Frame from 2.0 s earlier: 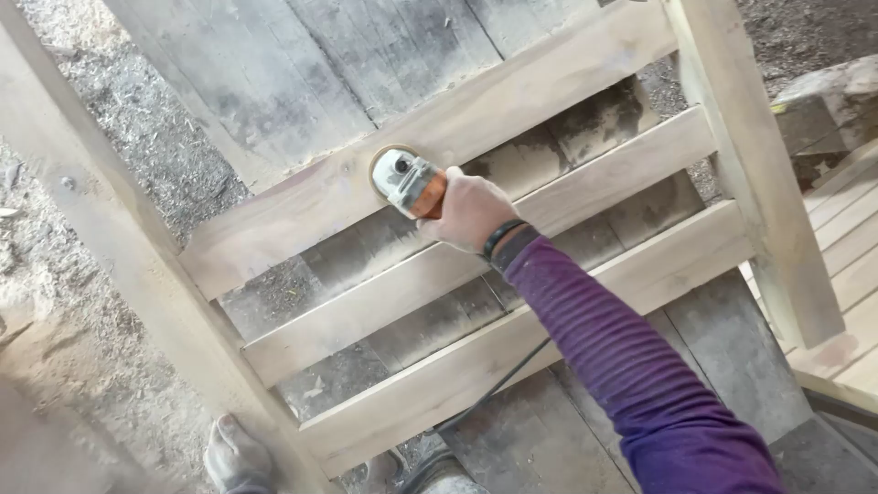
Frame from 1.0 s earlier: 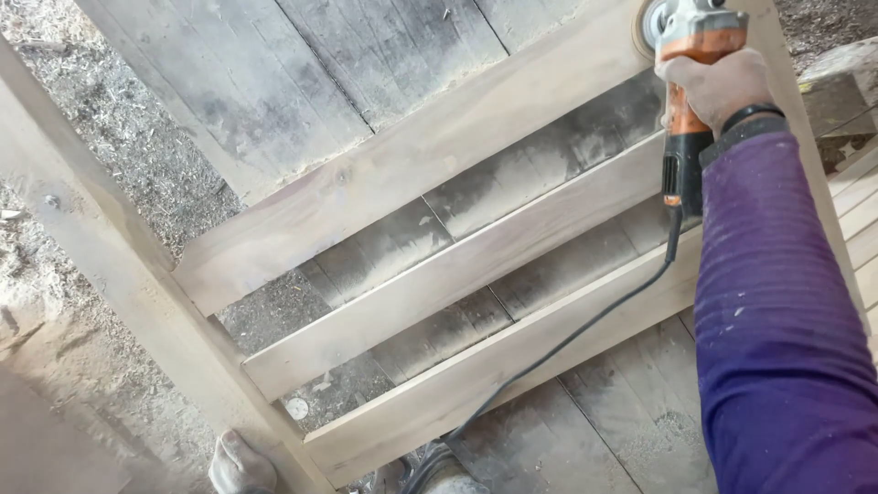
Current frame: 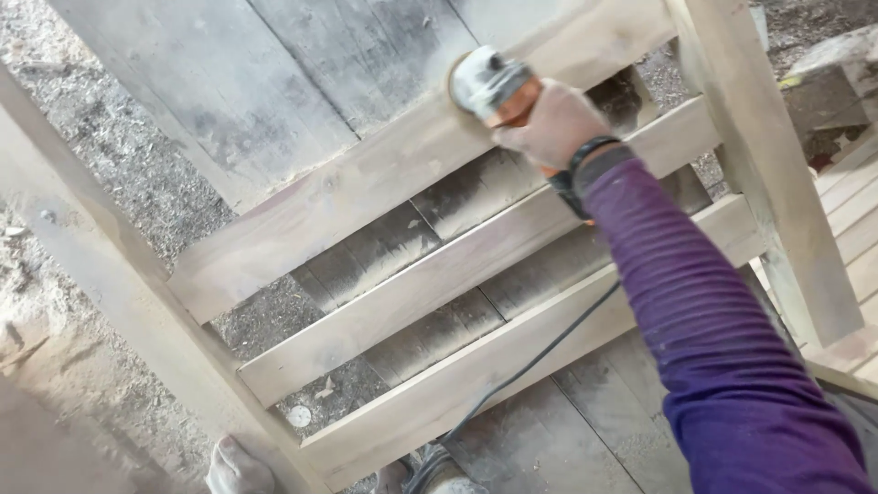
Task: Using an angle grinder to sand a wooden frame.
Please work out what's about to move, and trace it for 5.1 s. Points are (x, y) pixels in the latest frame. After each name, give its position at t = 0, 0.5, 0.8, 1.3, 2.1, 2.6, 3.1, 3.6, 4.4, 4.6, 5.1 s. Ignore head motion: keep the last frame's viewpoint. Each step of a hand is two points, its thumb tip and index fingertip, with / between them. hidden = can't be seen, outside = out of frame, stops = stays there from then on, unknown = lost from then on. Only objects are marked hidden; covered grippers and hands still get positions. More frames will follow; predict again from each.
orange corded angle grinder: (521, 110) (652, 79) (672, 72) (593, 144) (405, 395) outside outside outside outside outside outside
left hand: (225, 434)/(232, 429) (224, 433)/(236, 431) (223, 434)/(235, 431) (222, 434)/(238, 434) (232, 425)/(233, 404) outside outside outside outside outside outside
right hand: (500, 140)/(522, 112) (620, 79)/(670, 58) (643, 61)/(690, 47) (561, 143)/(592, 126) (373, 403)/(389, 374) outside outside outside outside outside unknown

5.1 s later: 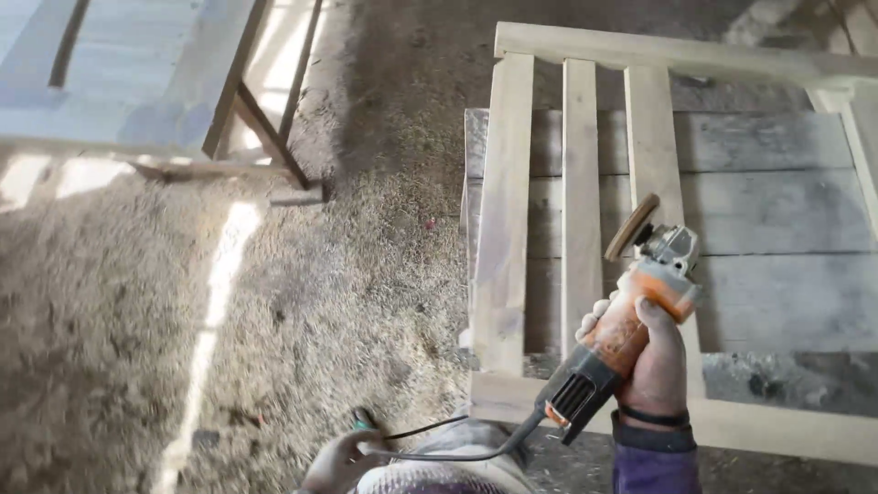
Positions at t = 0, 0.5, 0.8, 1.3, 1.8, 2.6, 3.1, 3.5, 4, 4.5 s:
orange corded angle grinder: (624, 329) (523, 318) (519, 263) (510, 350) (485, 330) (611, 156) (636, 117) (646, 113) (612, 114) (612, 164)
pale slatted wooden frame: (686, 233) (686, 233) (686, 233) (686, 233) (655, 252) (658, 278) stops
left hand: (374, 459)/(373, 444) (306, 324)/(310, 320) (324, 232)/(326, 233) (438, 53)/(440, 54) (526, 61)/(505, 69) (505, 114)/(525, 96) (613, 134)/(629, 111) (627, 123)/(635, 110) (588, 128)/(603, 118) (586, 188)/(599, 172)
right hand: (646, 306)/(622, 284) (536, 291)/(545, 283) (516, 251)/(520, 250) (497, 318)/(503, 341) (501, 277)/(500, 309) (610, 135)/(610, 162) (629, 104)/(631, 135) (638, 101)/(637, 131) (605, 101)/(606, 130) (607, 146)/(613, 175)

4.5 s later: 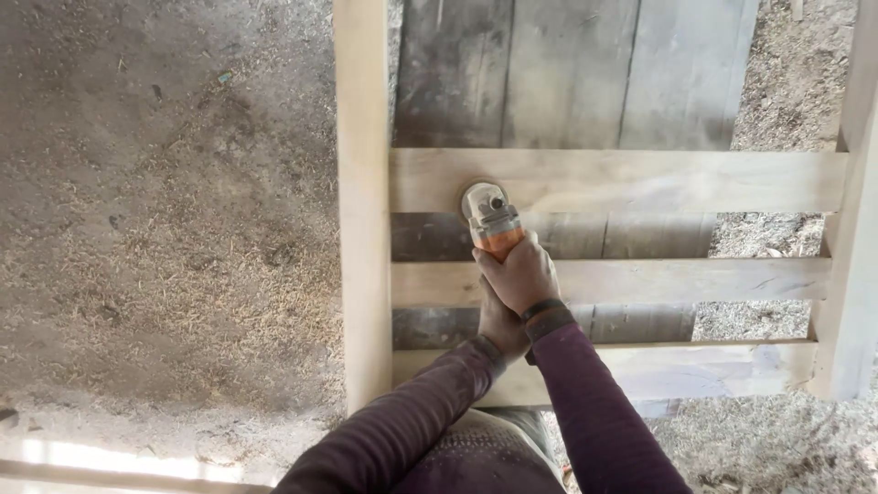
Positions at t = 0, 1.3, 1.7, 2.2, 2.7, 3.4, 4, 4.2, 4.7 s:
orange corded angle grinder: (501, 244) (733, 238) (668, 231) (570, 225) (710, 221) (621, 190) (501, 191) (463, 186) (459, 208)
left hand: (554, 306)/(507, 261) (739, 309)/(705, 238) (698, 301)/(665, 238) (632, 297)/(590, 250) (741, 294)/(688, 230) (658, 262)/(599, 206) (549, 256)/(488, 213) (517, 251)/(459, 215) (530, 262)/(473, 227)
right hand: (479, 252)/(514, 244) (709, 231)/(715, 235) (642, 228)/(650, 226) (558, 233)/(583, 226) (683, 222)/(700, 220) (595, 192)/(609, 199) (478, 199)/(501, 189) (442, 199)/(467, 186) (444, 224)/(470, 210)

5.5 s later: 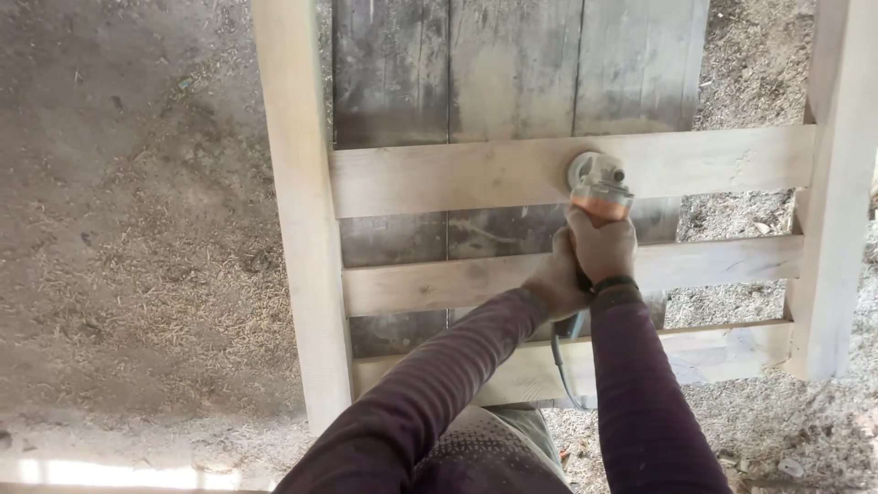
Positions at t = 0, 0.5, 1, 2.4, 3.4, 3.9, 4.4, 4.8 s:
orange corded angle grinder: (599, 211) (589, 192) (754, 183) (663, 215) (806, 208) (731, 184) (585, 183) (514, 226)
left hand: (610, 294)/(570, 234) (634, 260)/(577, 221) (778, 258)/(733, 200) (715, 288)/(672, 231) (817, 283)/(771, 219) (757, 263)/(699, 205) (637, 251)/(580, 207) (586, 279)/(546, 246)
right hand: (566, 210)/(586, 218) (571, 201)/(592, 194) (732, 181)/(736, 188) (641, 219)/(656, 217) (782, 199)/(778, 206) (706, 184)/(712, 191) (566, 192)/(589, 186) (512, 240)/(533, 223)

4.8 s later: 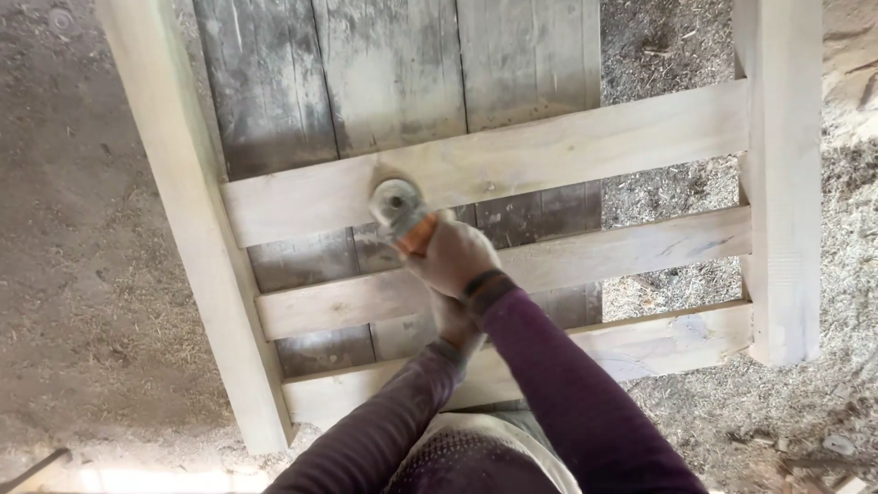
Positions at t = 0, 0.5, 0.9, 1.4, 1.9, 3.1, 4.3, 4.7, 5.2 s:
orange corded angle grinder: (418, 236) (581, 237) (441, 332) (301, 340) (295, 364) (535, 352) (317, 347) (308, 347) (399, 351)
left hand: (505, 282)/(463, 251) (617, 317)/(562, 265) (492, 417)/(450, 345) (353, 404)/(310, 355) (345, 428)/(303, 374) (573, 429)/(529, 372) (374, 410)/(330, 367) (374, 398)/(329, 365) (458, 419)/(414, 372)
right hand: (409, 253)/(436, 231) (553, 248)/(576, 241) (420, 341)/(451, 323) (279, 356)/(320, 334) (273, 376)/(315, 355) (511, 353)/(538, 337) (298, 364)/(335, 340) (292, 371)/(327, 342) (382, 364)/(419, 341)

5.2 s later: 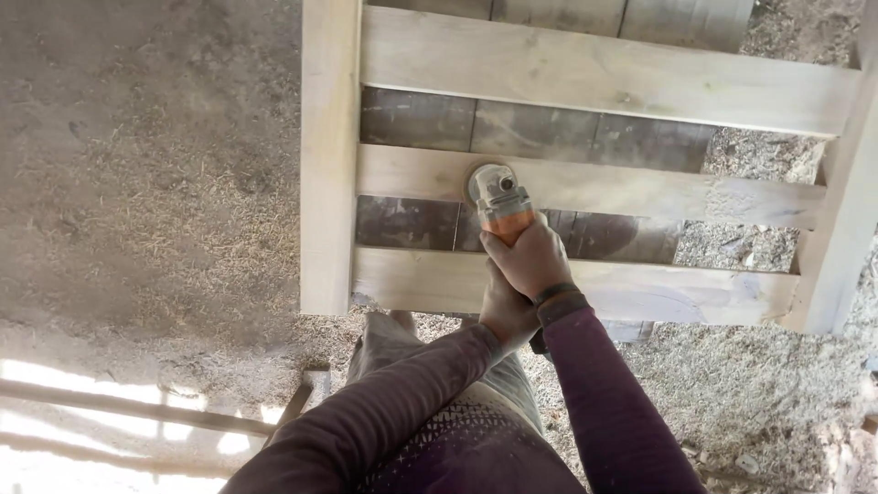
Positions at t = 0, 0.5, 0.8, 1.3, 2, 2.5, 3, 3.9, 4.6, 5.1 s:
orange corded angle grinder: (509, 226) (609, 212) (532, 195) (425, 190) (661, 221) (772, 234) (818, 244) (684, 237) (763, 258) (799, 224)
left hand: (567, 296)/(520, 249) (603, 297)/(573, 239) (554, 277)/(512, 219) (496, 256)/(445, 221) (706, 292)/(666, 248) (800, 307)/(760, 256) (822, 322)/(783, 263) (730, 318)/(690, 252) (795, 333)/(773, 279) (798, 305)/(765, 248)
right hand: (487, 235)/(521, 227) (580, 206)/(596, 214) (506, 194)/(527, 205) (410, 206)/(441, 192) (645, 234)/(660, 225) (756, 235)/(762, 233) (801, 240)/(791, 247) (661, 240)/(674, 236) (736, 261)/(748, 254) (778, 220)/(771, 224)

